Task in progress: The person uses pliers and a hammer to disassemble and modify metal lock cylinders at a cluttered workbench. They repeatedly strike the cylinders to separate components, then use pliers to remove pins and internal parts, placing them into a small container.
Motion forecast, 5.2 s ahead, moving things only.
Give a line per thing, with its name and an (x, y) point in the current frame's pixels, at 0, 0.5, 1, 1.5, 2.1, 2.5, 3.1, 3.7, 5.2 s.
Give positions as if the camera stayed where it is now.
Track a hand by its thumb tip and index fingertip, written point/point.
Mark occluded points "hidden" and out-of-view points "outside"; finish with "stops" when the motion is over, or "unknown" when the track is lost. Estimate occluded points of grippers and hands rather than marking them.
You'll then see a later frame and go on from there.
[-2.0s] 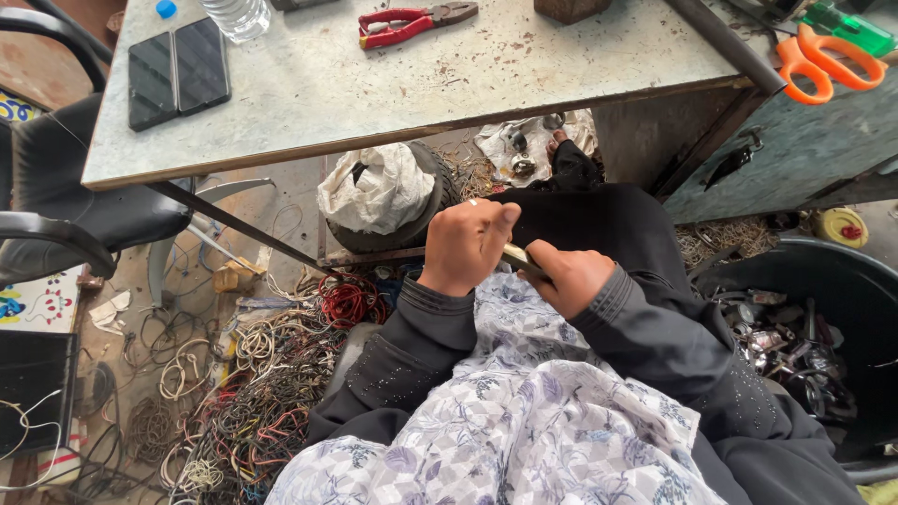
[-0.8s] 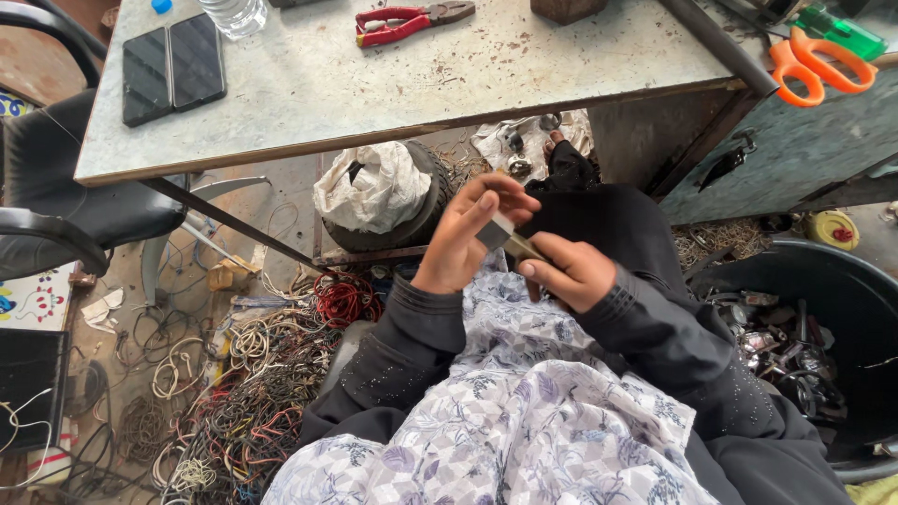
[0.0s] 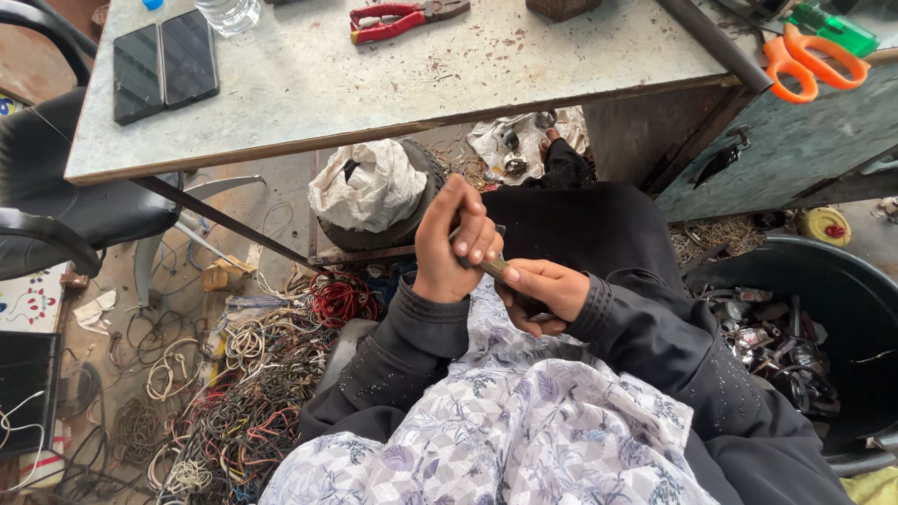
brass latch bar: (500, 271) (491, 273) (488, 281) (519, 281) (521, 233) (500, 261) (486, 267) (489, 256) (541, 257)
gray square end cap: hidden hidden hidden hidden (466, 203) (455, 227) (438, 263) (436, 237) (501, 229)
left hand: (446, 179)/(469, 213) (425, 172)/(445, 210) (412, 180)/(444, 217) (473, 177)/(496, 209) (475, 178)/(488, 173) (469, 203)/(466, 229) (426, 228)/(455, 208) (465, 232)/(461, 207) (473, 198)/(511, 206)
right hand: (511, 265)/(511, 301) (504, 269)/(508, 304) (502, 280)/(505, 309) (533, 274)/(534, 313) (547, 277)/(528, 221) (529, 286)/(519, 259) (520, 277)/(501, 261) (514, 276)/(498, 247) (557, 274)/(538, 258)

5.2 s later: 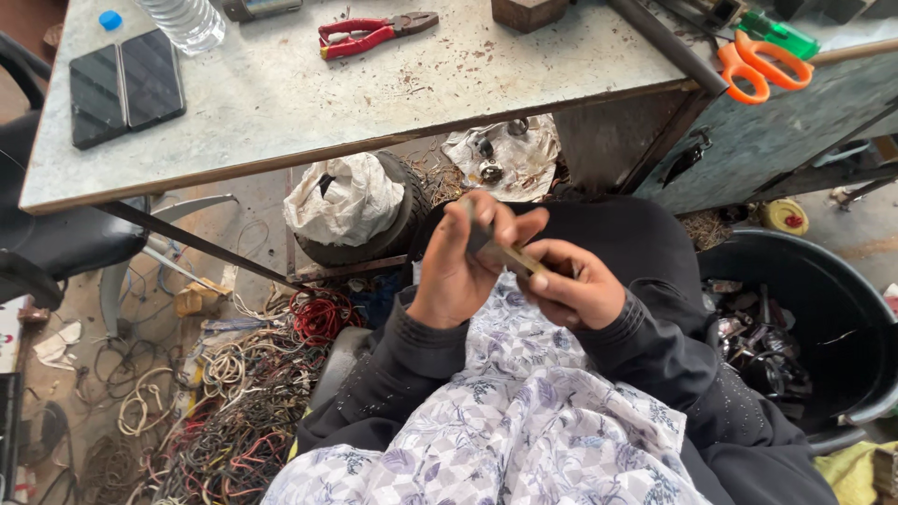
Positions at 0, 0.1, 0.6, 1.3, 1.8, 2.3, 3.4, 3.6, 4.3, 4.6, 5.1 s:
brass latch bar: (519, 262) (535, 239) (558, 266) (602, 437) (588, 429) (573, 414) (601, 229) (595, 229) (633, 172) (617, 178) (613, 204)
gray square end cap: (478, 236) (496, 198) (593, 249) (648, 448) (628, 439) (620, 420) (678, 233) (666, 232) (722, 187) (708, 190) (707, 211)
red-handled pliers: (380, 31) (380, 31) (380, 31) (380, 31) (380, 31) (380, 31) (388, 31) (393, 31) (434, 116) (466, 176) (466, 216)
left hand: (449, 206)/(487, 213) (498, 220)/(526, 202) (568, 284)/(555, 272) (588, 472)/(551, 428) (587, 468)/(545, 430) (560, 448)/(532, 412) (370, 63)/(348, 38) (376, 59)/(351, 29) (415, 148)/(396, 148) (445, 204)/(422, 200) (442, 239)/(429, 228)
right hand: (536, 277)/(517, 263) (550, 270)/(536, 245) (593, 309)/(610, 227) (637, 494)/(617, 421) (619, 490)/(603, 410) (611, 463)/(586, 393) (686, 241)/(668, 222) (675, 241)/(659, 225) (727, 201)/(714, 174) (715, 200)/(702, 177) (707, 232)/(703, 198)

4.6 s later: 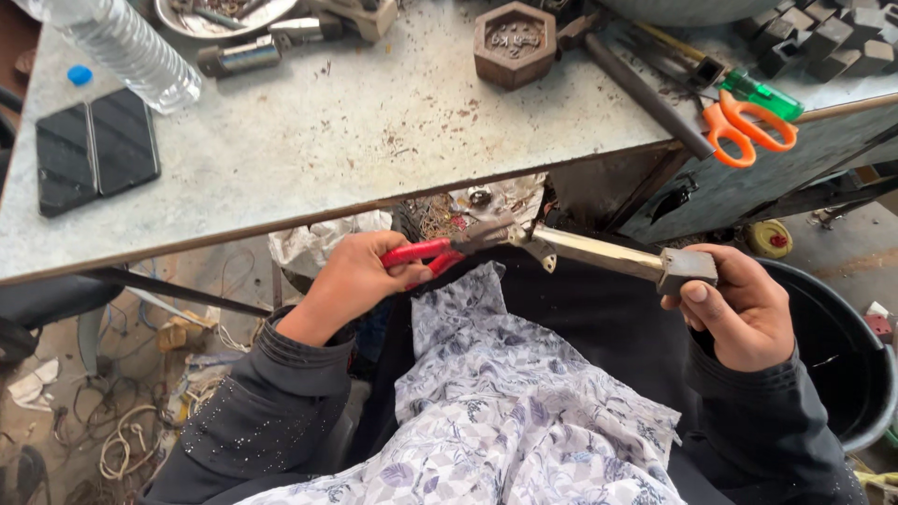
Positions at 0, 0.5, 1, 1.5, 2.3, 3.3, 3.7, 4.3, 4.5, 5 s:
brass latch bar: (599, 252) (595, 280) (590, 301) (620, 315) (612, 335) (473, 43) (462, 54) (461, 54) (460, 46) (456, 47)
gray square end cap: (688, 271) (687, 290) (669, 291) (681, 278) (678, 309) (523, 31) (512, 47) stops
red-handled pliers: (449, 247) (447, 289) (467, 327) (517, 367) (508, 364) (382, 78) (377, 83) stops
dark-handled hammer: (636, 87) (636, 87) (636, 87) (636, 87) (636, 87) (636, 87) (618, 82) outside (553, 48) (548, 53)
left hand: (428, 274)/(405, 269) (426, 310)/(412, 297) (444, 341)/(440, 326) (497, 364)/(490, 379) (499, 386)/(509, 373) (354, 97)/(363, 75) (348, 107)/(359, 73) (346, 108)/(360, 70) (346, 102)/(354, 66) (345, 110)/(355, 70)
right hand: (695, 283)/(682, 254) (688, 313)/(683, 274) (681, 300)/(659, 271) (710, 278)/(671, 256) (704, 326)/(661, 288) (642, 216)/(653, 175) (651, 124)/(646, 89) (637, 110)/(666, 48) (569, 117)/(574, 59) (562, 122)/(560, 64)

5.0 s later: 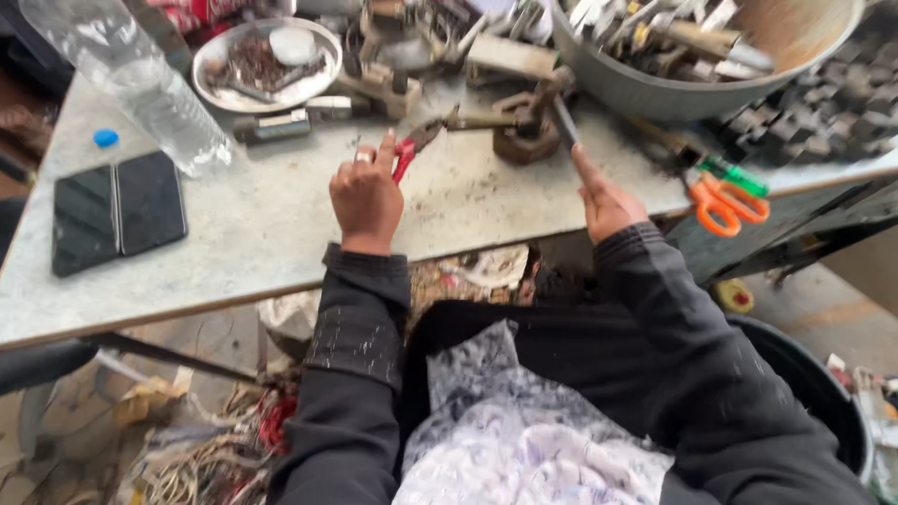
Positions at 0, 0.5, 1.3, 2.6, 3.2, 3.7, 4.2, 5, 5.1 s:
brass latch bar: (481, 122) (478, 133) (479, 134) (478, 136) (480, 121) (513, 156) hidden hidden hidden
red-handled pliers: (408, 149) (406, 159) (409, 167) (411, 181) (411, 172) (432, 181) (405, 171) (406, 168) (411, 165)
dark-handled hammer: (568, 133) (544, 152) (528, 140) (588, 113) (632, 169) (648, 188) stops
left hand: (376, 171)/(389, 136) (380, 176)/(386, 152) (381, 188)/(386, 163) (387, 203)/(387, 182) (391, 206)/(382, 173) (407, 207)/(405, 174) (400, 197)/(394, 166) (396, 187)/(390, 164) (396, 191)/(392, 164)
right hand: (575, 189)/(574, 142) (581, 204)/(557, 159) (560, 217)/(546, 169) (606, 195)/(604, 163) (648, 202)/(649, 174) (545, 188)/(557, 129) (676, 80)/(681, 57) (538, 103)/(560, 76) (588, 134)/(621, 103)

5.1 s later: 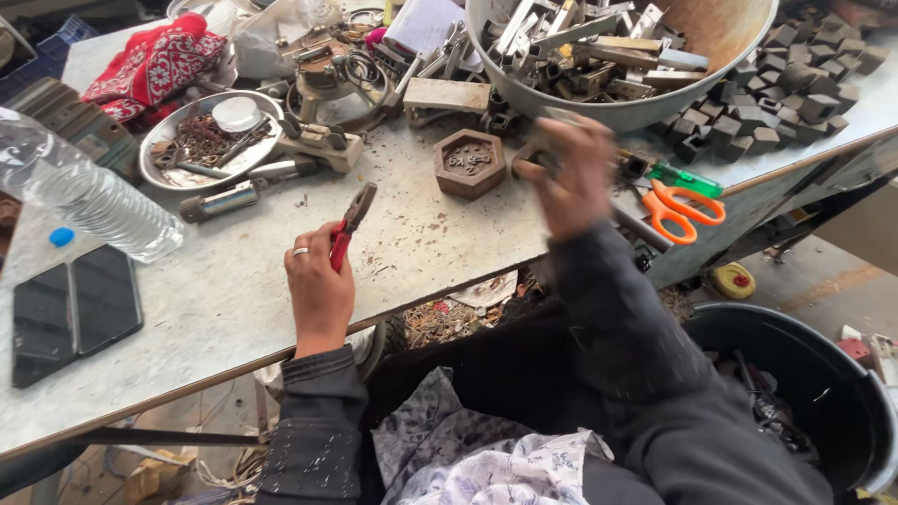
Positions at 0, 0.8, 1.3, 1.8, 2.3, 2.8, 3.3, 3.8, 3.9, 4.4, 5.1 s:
red-handled pliers: (347, 229) (351, 233) (349, 227) (375, 246) (384, 243) (368, 234) stops
left hand: (343, 250)/(334, 226) (342, 259)/(333, 229) (341, 255)/(325, 224) (365, 258)/(351, 236) (377, 275)/(366, 243) (431, 266)/(402, 231) (546, 439)/(491, 337) (508, 432)/(467, 376) (502, 436)/(425, 374) (512, 436)/(494, 377) (528, 442)/(516, 388)
right hand: (522, 169)/(549, 132) (693, 223)/(717, 202) (693, 285)/(694, 271) (676, 360)/(675, 346) (612, 389)/(604, 365) (583, 387)/(574, 362) (511, 454)/(501, 378) (456, 444)/(435, 398) (468, 458)/(445, 409) (467, 464)/(473, 395) (474, 453)/(453, 409)

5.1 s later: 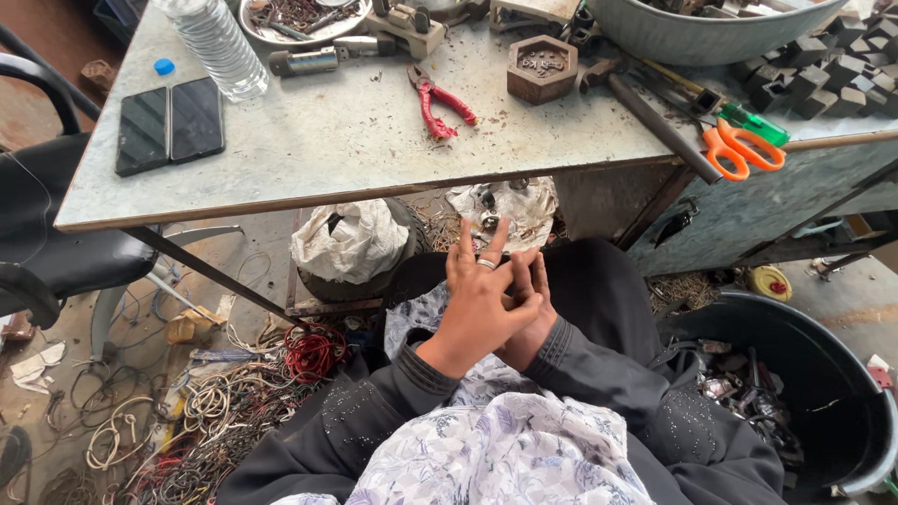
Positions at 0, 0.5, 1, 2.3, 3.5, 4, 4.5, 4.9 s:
silver latch bar: hidden hidden hidden hidden outside outside (536, 29) (572, 90)
left hand: (537, 302)/(537, 255) (553, 313)/(477, 213) (556, 318)/(534, 240) (539, 343)/(564, 315) (478, 5)/outside outside (518, 72)/(530, 46) (518, 96)/(525, 78)
right hand: (481, 323)/(472, 277) (491, 359)/(509, 254) (495, 322)/(474, 298) (530, 308)/(542, 261) (599, 274)/(601, 257) (608, 273)/(608, 259) (616, 182)/(621, 158) (545, 94)/(540, 81)

